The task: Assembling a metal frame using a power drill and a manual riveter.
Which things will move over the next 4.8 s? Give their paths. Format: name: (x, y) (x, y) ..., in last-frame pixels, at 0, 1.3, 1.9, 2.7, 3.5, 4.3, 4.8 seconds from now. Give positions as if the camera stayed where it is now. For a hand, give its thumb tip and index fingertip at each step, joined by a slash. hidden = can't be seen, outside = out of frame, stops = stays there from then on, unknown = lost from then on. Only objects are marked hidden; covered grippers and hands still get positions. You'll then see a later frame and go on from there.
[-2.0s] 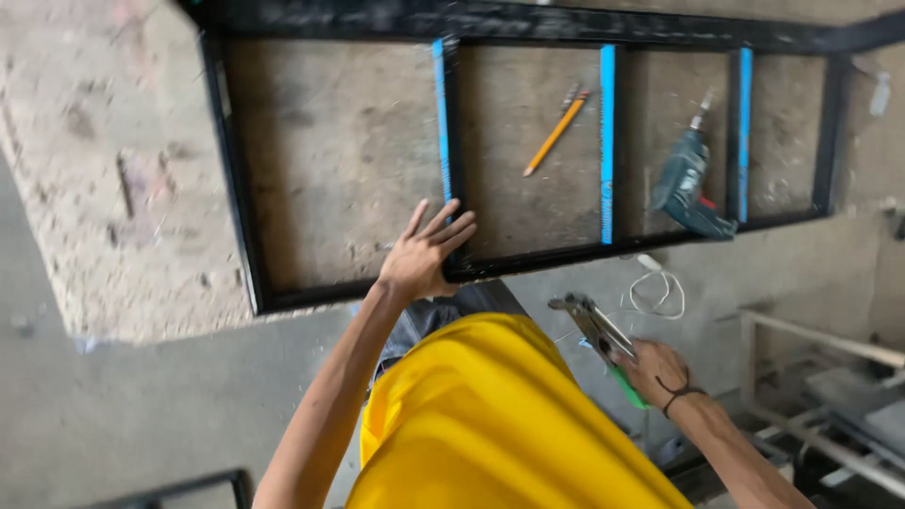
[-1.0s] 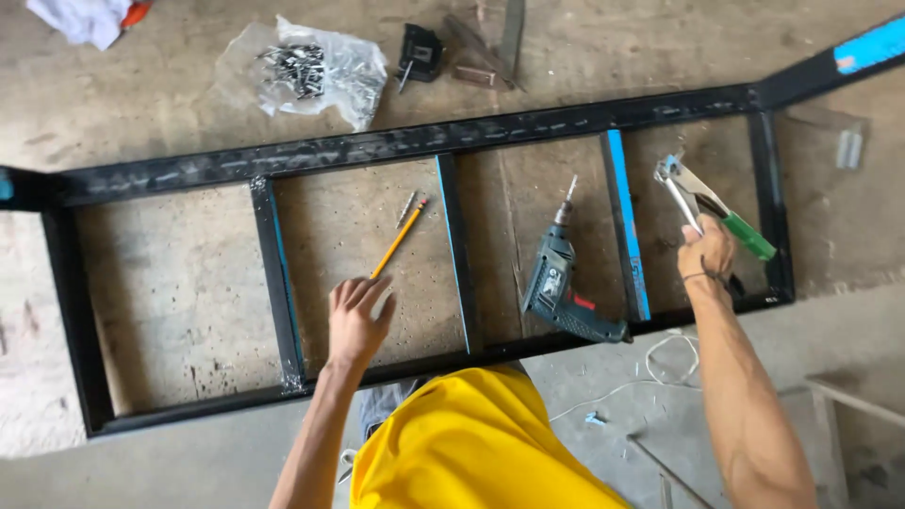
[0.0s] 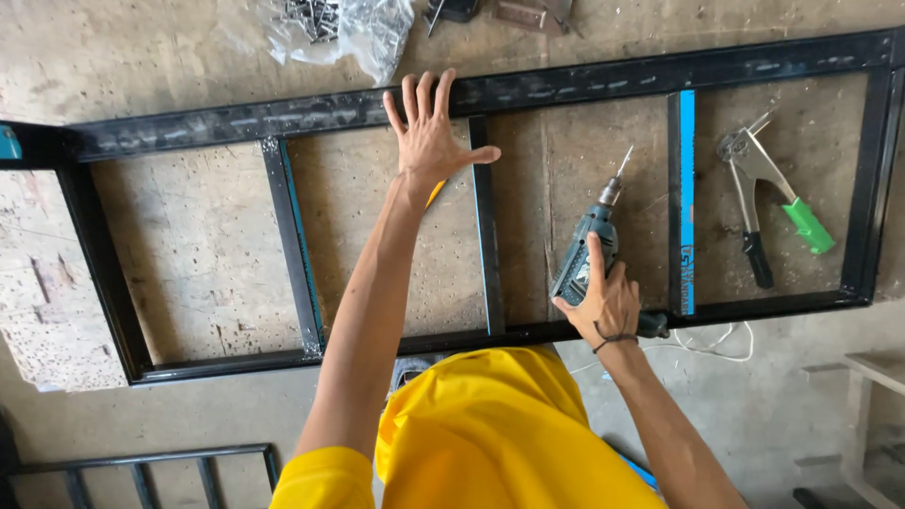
blue-grey power drill: (587, 262) (589, 255) (643, 284) (546, 147) (539, 146) (541, 138) (537, 137)
right hand: (559, 301)/(595, 233) (560, 299)/(599, 232) (613, 340)/(675, 271) (540, 174)/(557, 131) (532, 171)/(549, 122) (535, 162)/(554, 120) (529, 163)/(548, 120)

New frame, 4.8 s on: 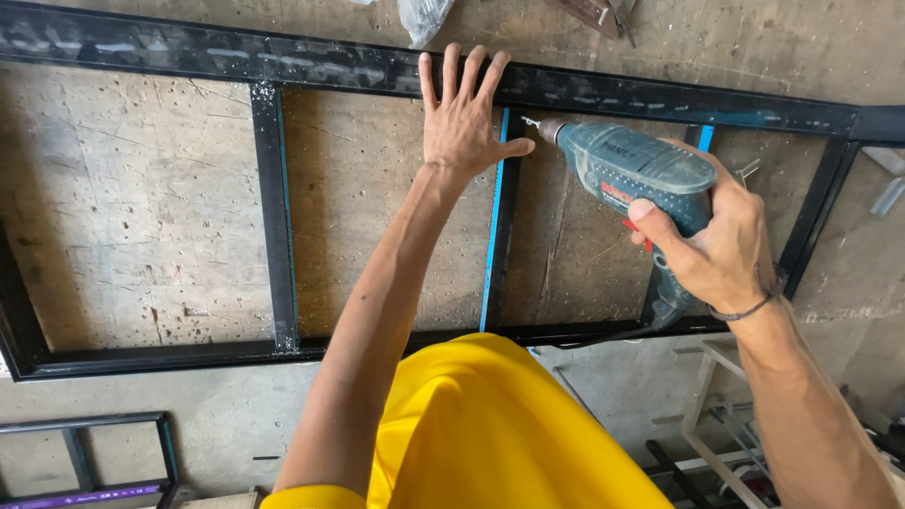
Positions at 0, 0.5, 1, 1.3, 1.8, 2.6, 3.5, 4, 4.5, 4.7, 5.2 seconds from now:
blue-grey power drill: (639, 173) (637, 171) (636, 155) (634, 131) (646, 136) (634, 166) (613, 192) (610, 198) (609, 201) stops
right hand: (637, 203)/(656, 158) (635, 202)/(655, 153) (620, 190)/(640, 122) (613, 154)/(623, 95) (613, 142)/(627, 83) (614, 175)/(608, 96) (597, 196)/(585, 113) (595, 204)/(583, 122) (597, 214)/(583, 127) (603, 218)/(583, 130) (603, 221)/(586, 127)

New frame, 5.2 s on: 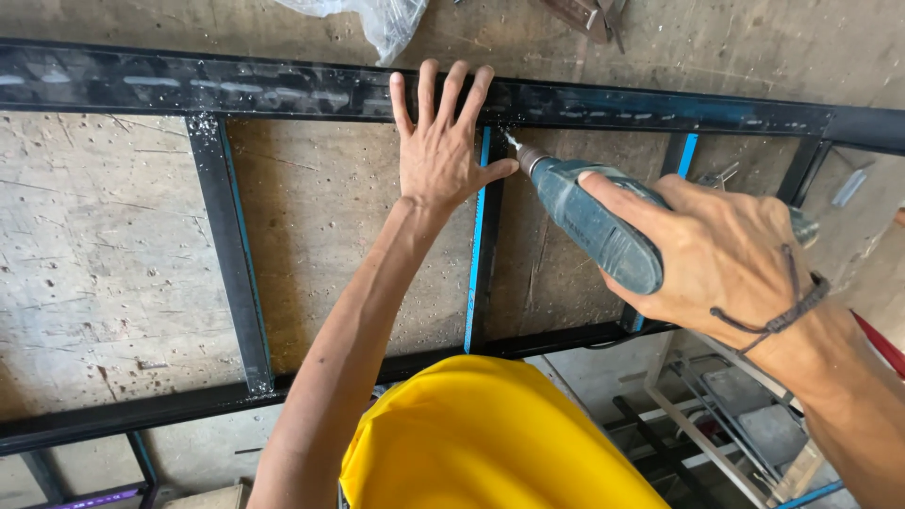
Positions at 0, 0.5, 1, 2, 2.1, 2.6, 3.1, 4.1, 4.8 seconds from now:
hand riveter with green and black handles: (718, 180) (718, 180) (718, 180) (718, 180) (718, 180) (718, 180) (707, 227) (559, 330) (586, 360)
blue-grey power drill: (597, 222) (592, 219) (587, 217) (616, 232) (672, 270) (553, 267) (554, 282) stops
small silver blind rivet: hidden hidden hidden hidden hidden hidden hidden (605, 327) (574, 253)
left hand: (516, 168)/(486, 68) (517, 167)/(485, 69) (518, 166)/(485, 69) (516, 166)/(482, 68) (516, 165)/(481, 66) outside outside (603, 319)/(581, 292) (640, 410)/(582, 284)
right hand: (608, 271)/(590, 169) (611, 275)/(589, 172) (615, 279)/(588, 175) (644, 295)/(639, 190) (696, 375)/(713, 224) (539, 311)/(602, 269) (679, 245)/(698, 235) (582, 352)/(517, 338) (547, 373)/(544, 385)

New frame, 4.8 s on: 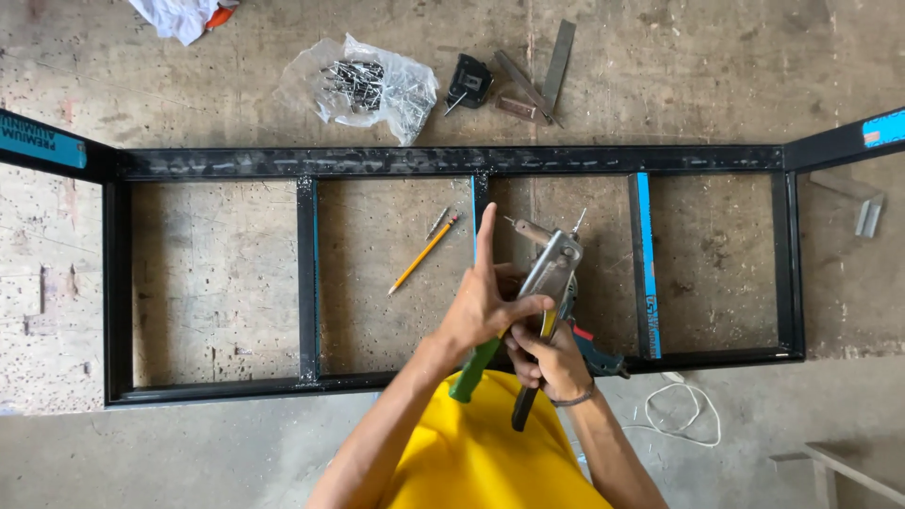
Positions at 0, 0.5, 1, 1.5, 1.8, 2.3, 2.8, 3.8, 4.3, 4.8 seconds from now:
hand riveter with green and black handles: (534, 304) (562, 272) (550, 210) (545, 208) (538, 197) (540, 200) (543, 188) (546, 200) (534, 208) (547, 202)
small silver blind rivet: (509, 221) (516, 197) hidden hidden hidden hidden hidden hidden hidden hidden
left hand: (555, 306)/(489, 209) (515, 243)/(491, 184) (497, 212)/(458, 138) stops
right hand: (510, 324)/(512, 341) (542, 291)/(548, 303) (563, 226)/(561, 198) (559, 221)/(556, 195) (548, 213)/(550, 193) (557, 215)/(561, 197) (555, 207)/(558, 190) (534, 218)/(558, 219) (528, 225)/(545, 226) (548, 235)/(562, 229)

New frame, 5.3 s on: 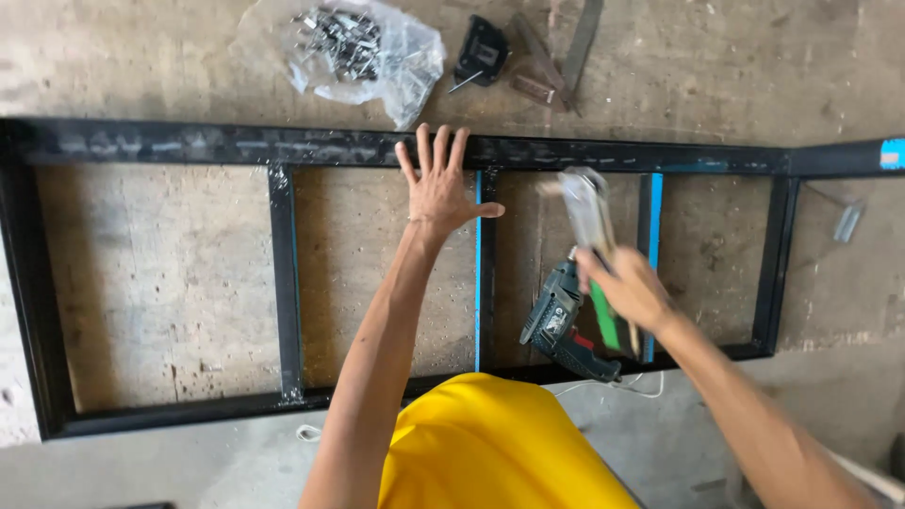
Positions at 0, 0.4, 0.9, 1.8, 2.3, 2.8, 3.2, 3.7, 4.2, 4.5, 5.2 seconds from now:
hand riveter with green and black handles: (600, 252) (724, 465) (710, 276) (700, 271) stops
blue-grey power drill: (554, 311) (554, 311) (554, 311) (620, 340) (655, 467) (608, 454) (611, 458) (597, 473) (594, 475) (597, 469) (574, 466)
left hand: (500, 218)/(464, 130) (508, 214)/(469, 126) (487, 404)/(513, 336) (481, 395)/(504, 347) (480, 393)/(506, 344) (473, 396)/(506, 339) (475, 395)/(502, 338) (473, 394)/(497, 344) stops
right hand: (578, 259)/(593, 296) (710, 451)/(714, 475) (689, 285)/(697, 276) (591, 394)/(654, 328) outside/(685, 456) (603, 499)/(627, 433) (600, 497)/(626, 434) outside/(612, 446) outside/(609, 448) outside/(609, 442) (583, 504)/(583, 440)

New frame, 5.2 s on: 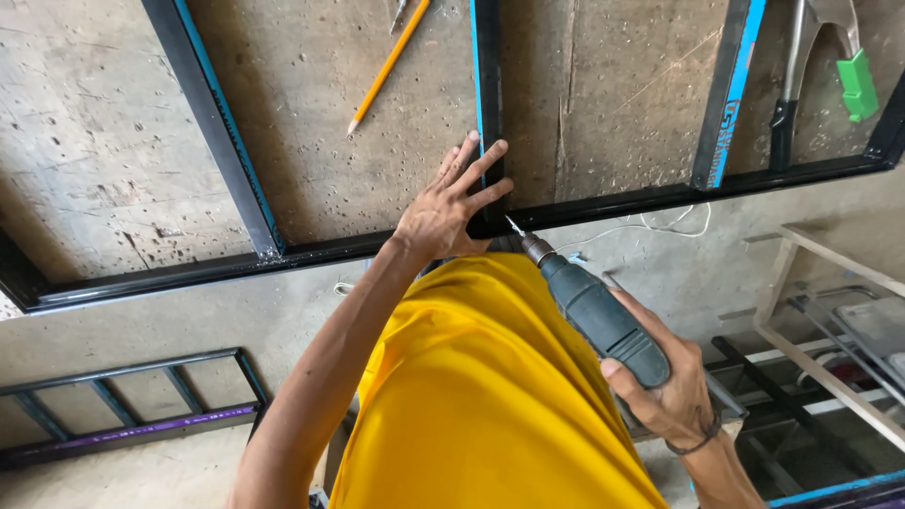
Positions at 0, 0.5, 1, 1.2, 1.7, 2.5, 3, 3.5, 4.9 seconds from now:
blue-grey power drill: (602, 320) (599, 318) (593, 316) (587, 317) (565, 301) (555, 293) (553, 296) (555, 305) (560, 293)
right hand: (611, 364)/(617, 291) (605, 361)/(614, 291) (599, 360)/(609, 289) (590, 362)/(605, 290) (552, 337)/(568, 259) (546, 327)/(554, 250) (548, 332)/(547, 251) (548, 345)/(549, 262) (557, 336)/(544, 253)

